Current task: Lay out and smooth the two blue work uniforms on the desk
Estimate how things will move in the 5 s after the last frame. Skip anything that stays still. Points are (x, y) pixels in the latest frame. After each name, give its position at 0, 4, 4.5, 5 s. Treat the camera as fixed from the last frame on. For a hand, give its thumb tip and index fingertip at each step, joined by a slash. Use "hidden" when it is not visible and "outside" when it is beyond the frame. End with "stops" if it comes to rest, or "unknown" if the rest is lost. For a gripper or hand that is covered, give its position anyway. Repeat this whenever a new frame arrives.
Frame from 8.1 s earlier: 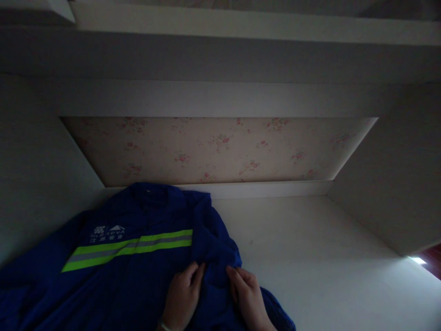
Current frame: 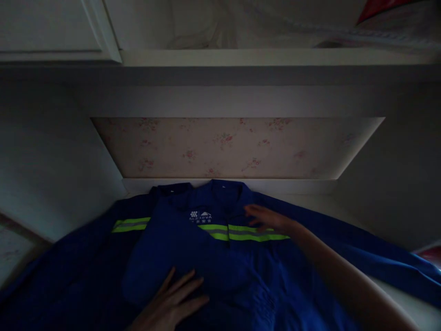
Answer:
blue work jacket with a continuous reflective stripe: (238, 262) (258, 297) (256, 291) (254, 280)
right hand: (246, 208)/(244, 209) (370, 260)/(366, 250) (338, 259)/(336, 262) (336, 257)/(330, 258)

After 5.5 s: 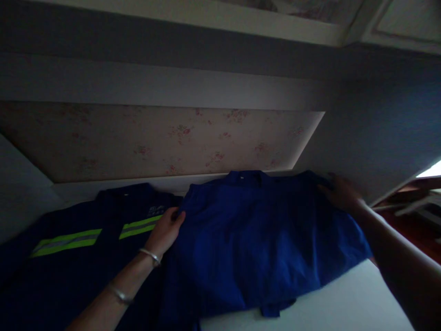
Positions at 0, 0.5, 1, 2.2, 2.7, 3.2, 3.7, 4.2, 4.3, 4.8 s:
blue work jacket with a continuous reflective stripe: (258, 244) (256, 234) stops
blue work jacket with a split reflective stripe: (93, 271) (93, 271) (93, 271) (93, 271) (93, 271) (93, 271) (85, 303) (93, 287) (96, 283) (97, 278)
left hand: (183, 213)/(181, 211) (210, 220)/(208, 209) (213, 238)/(210, 224) (236, 274)/(235, 245) (236, 256)/(233, 236) (173, 325)/(174, 322) (177, 319)/(176, 324) (114, 311)/(127, 301) (102, 301)/(113, 296) (129, 317)/(136, 326)
right hand: (318, 184)/(328, 175) (294, 210)/(294, 202) (287, 208)/(286, 202) unknown

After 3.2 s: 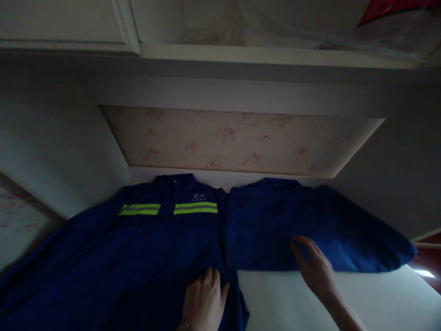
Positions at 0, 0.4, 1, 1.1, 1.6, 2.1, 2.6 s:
blue work jacket with a split reflective stripe: (148, 257) (141, 259) (147, 247) (149, 245) (151, 240) (155, 239) (154, 233)
left hand: (221, 283)/(219, 283) (224, 280)/(221, 285) (186, 256)/(188, 256) (177, 249)/(179, 249) (193, 265)/(193, 275) (216, 234)/(212, 232) (176, 207)/(178, 210)
right hand: (294, 247)/(293, 240) (235, 265)/(231, 269) (252, 244)/(247, 237) (253, 243)/(248, 237) (259, 222)/(261, 212) (259, 223)/(263, 214) (265, 222)/(268, 214)

